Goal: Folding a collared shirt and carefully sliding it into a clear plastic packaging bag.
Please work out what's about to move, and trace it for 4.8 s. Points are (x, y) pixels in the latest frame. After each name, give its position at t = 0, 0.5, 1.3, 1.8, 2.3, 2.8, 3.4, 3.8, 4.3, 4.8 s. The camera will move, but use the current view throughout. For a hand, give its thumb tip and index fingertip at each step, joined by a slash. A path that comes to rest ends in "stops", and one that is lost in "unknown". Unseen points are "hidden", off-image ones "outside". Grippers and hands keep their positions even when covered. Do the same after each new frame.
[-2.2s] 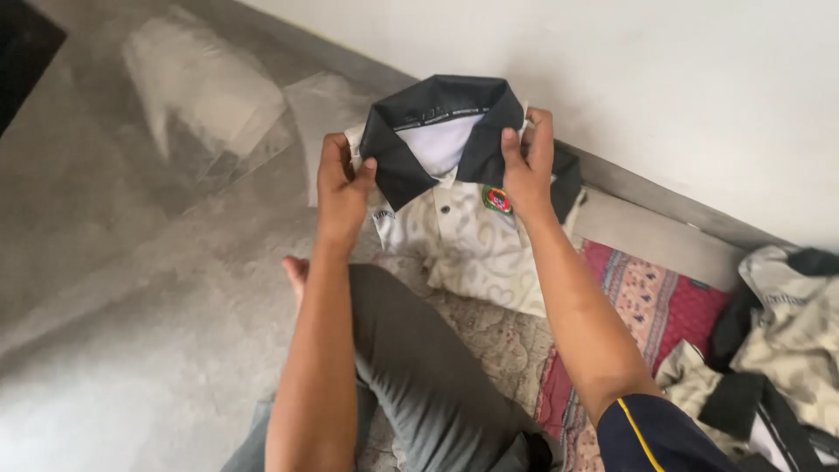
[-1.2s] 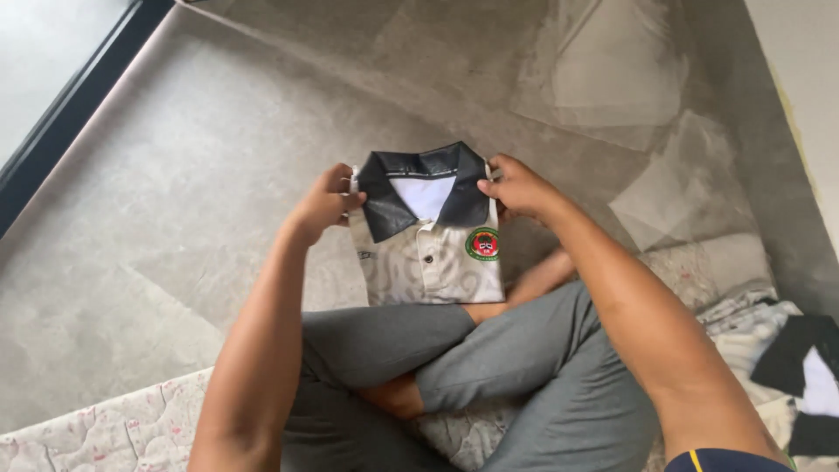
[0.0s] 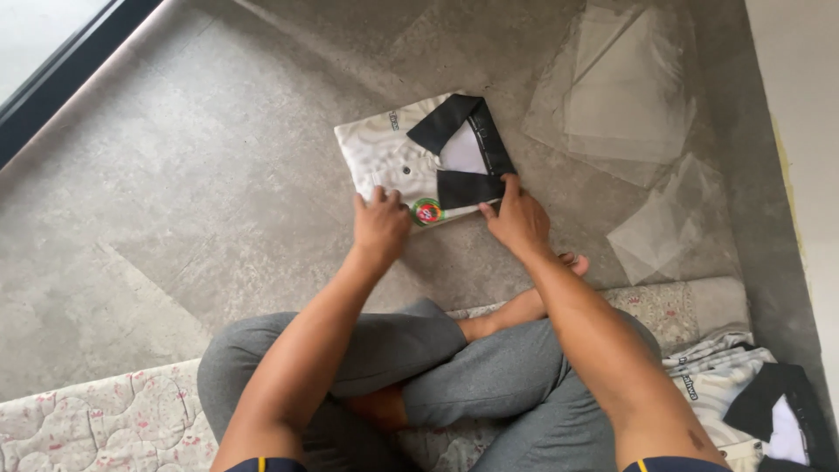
cream polo shirt with black collar: (422, 161) (417, 184) (415, 217) (419, 206) (416, 204) (411, 206) (409, 203) (409, 204) (451, 199) (453, 199)
left hand: (399, 224)/(400, 215) (383, 226)/(378, 226) (474, 216)/(472, 188) (518, 177)/(482, 150) (471, 169)/(469, 168) (464, 165)/(453, 153) (468, 163)/(461, 152) (461, 157)/(458, 149) (481, 143)/(473, 140) (465, 156)/(455, 143)
right hand: (486, 208)/(507, 182) (459, 231)/(465, 219) (467, 276)/(504, 246) (479, 254)/(500, 255) (484, 251)/(484, 237) (444, 272)/(440, 256) (443, 253)/(472, 233) (448, 258)/(461, 246) (489, 244)/(497, 232) (487, 242)/(491, 227)

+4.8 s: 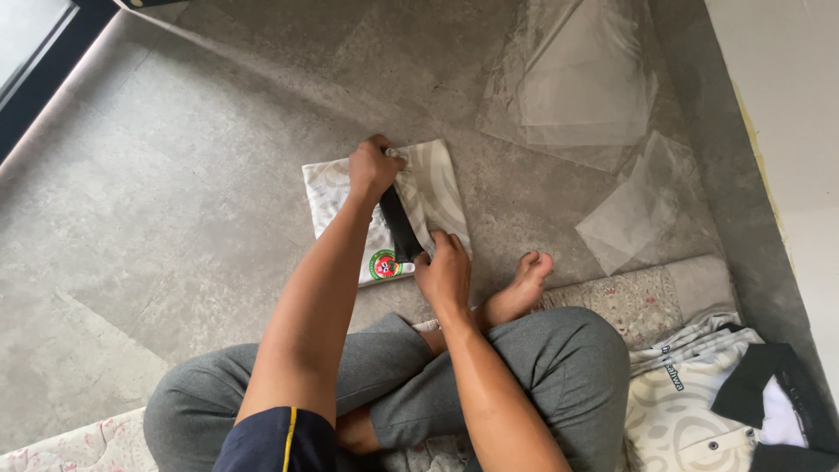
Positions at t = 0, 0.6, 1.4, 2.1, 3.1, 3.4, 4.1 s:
cream polo shirt with black collar: (391, 212) (366, 227) (236, 280) (295, 258) (301, 254) (319, 241) (322, 241)
left hand: (401, 165)/(392, 152) (298, 187)/(294, 175) (83, 258)/(35, 245) (216, 283)/(169, 241) (255, 259)/(232, 215) (389, 192)/(376, 178) (436, 167)/(419, 171)
right hand: (425, 255)/(430, 237) (317, 290)/(316, 265) (135, 340)/(136, 319) (331, 247)/(347, 206) (404, 238)/(411, 217) (424, 260)/(457, 229) (451, 232)/(461, 224)

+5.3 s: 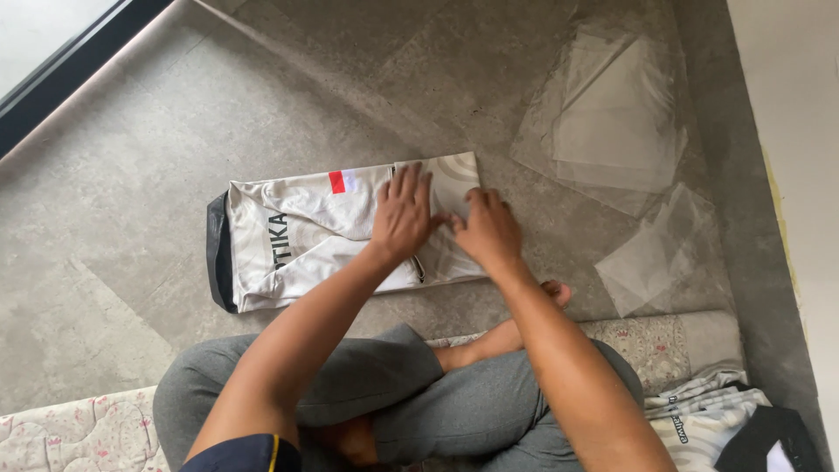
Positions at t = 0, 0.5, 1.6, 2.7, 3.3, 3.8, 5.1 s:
cream polo shirt with black collar: (349, 233) (354, 228) (423, 221) (459, 197) (451, 202) (441, 213) (422, 219)
left hand: (450, 215)/(426, 173) (439, 261)/(419, 200) (482, 202)/(483, 178) (421, 173)/(418, 176) (415, 185)/(404, 180) (391, 184)/(385, 183) (376, 268)/(344, 251)
right hand: (455, 220)/(471, 200) (473, 215)/(489, 205) (497, 193)/(504, 174) (434, 245)/(450, 224) (429, 254)/(427, 238) (418, 259)/(415, 246) (390, 283)/(386, 264)

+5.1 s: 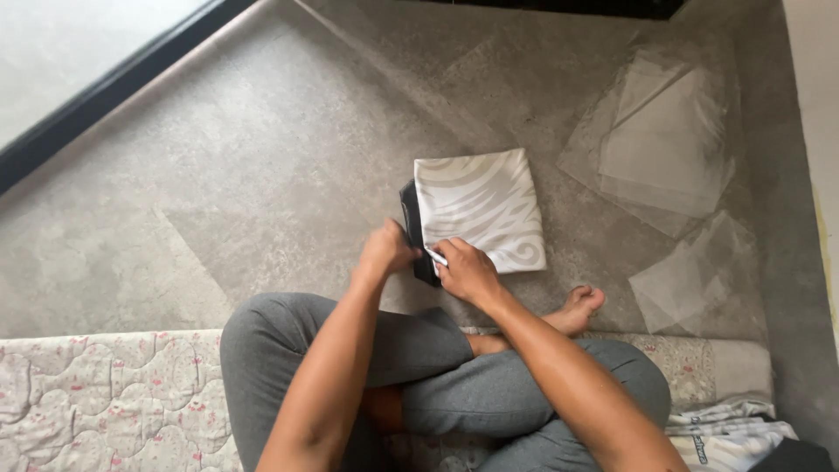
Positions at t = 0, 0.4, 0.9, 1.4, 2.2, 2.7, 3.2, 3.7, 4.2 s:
left hand: (423, 256)/(393, 236) (423, 272)/(413, 260) (429, 268)/(404, 250) (422, 216)/(412, 213) (405, 199)/(401, 199) (403, 190)/(396, 186) (408, 193)/(399, 186) (403, 222)/(387, 215) (406, 259)/(391, 238)
right hand: (439, 268)/(437, 250) (438, 263)/(435, 246) (435, 284)/(433, 264) (437, 283)/(438, 278) (420, 281)/(421, 289) (424, 283)/(424, 286) (412, 288)/(415, 294) (412, 295)/(413, 300) (465, 258)/(460, 230)

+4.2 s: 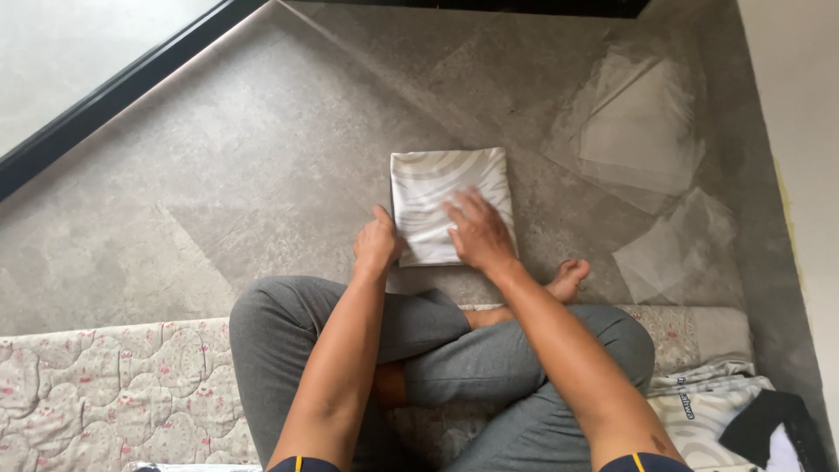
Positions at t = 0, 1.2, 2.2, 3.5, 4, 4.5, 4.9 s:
clear plastic packaging bag: (673, 249) (673, 249) (673, 249) (710, 257) (690, 248) (631, 194) (469, 160)
left hand: (397, 240)/(382, 222) (462, 241)/(424, 201) (528, 178)/(511, 138) (695, 273)/(718, 253) (669, 266)/(676, 261) (612, 182)/(619, 185) (415, 163)/(421, 162)
right hand: (451, 232)/(445, 205) (463, 227)/(470, 194) (466, 220)/(481, 179) (700, 284)/(735, 272) (688, 293)/(715, 284) (658, 274)/(674, 260) (571, 228)/(578, 206)

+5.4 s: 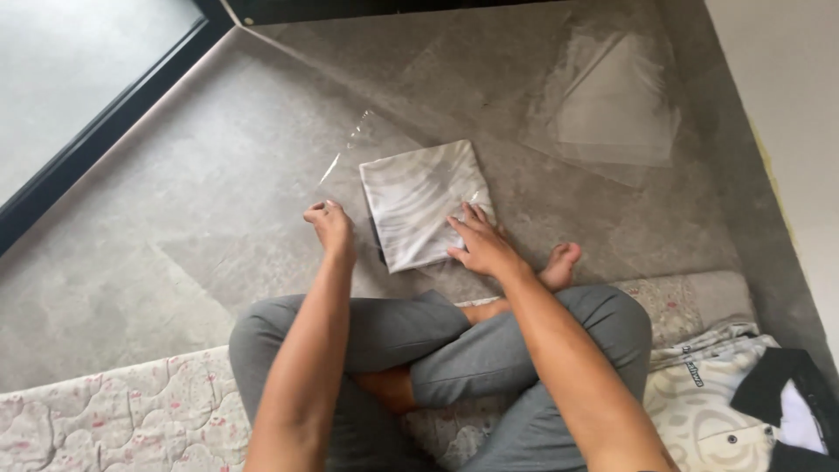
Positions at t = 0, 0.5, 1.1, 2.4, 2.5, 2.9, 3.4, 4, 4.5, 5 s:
cream polo shirt with black collar: (426, 206) (426, 206) (426, 206) (446, 200) (445, 200) (455, 187) (475, 178) (456, 183) stops
clear plastic packaging bag: (400, 184) (389, 189) (314, 211) (331, 215) (317, 214) (296, 213) stops
left hand: (327, 201)/(319, 206) (395, 238)/(403, 213) (383, 225)/(344, 210) (390, 233)/(362, 214) (381, 227)/(343, 207) (356, 215)/(308, 211) (417, 211)/(406, 202) (415, 224)/(403, 223) (402, 217)/(394, 216) (416, 215)/(411, 194)
right hand: (448, 252)/(449, 220) (447, 237)/(453, 198) (446, 250)/(453, 204) (438, 272)/(443, 228) (439, 283)/(443, 227) (468, 251)/(460, 208) (503, 217)/(525, 197) (507, 211)/(519, 206) (501, 225)/(513, 219) (498, 221)/(513, 218)

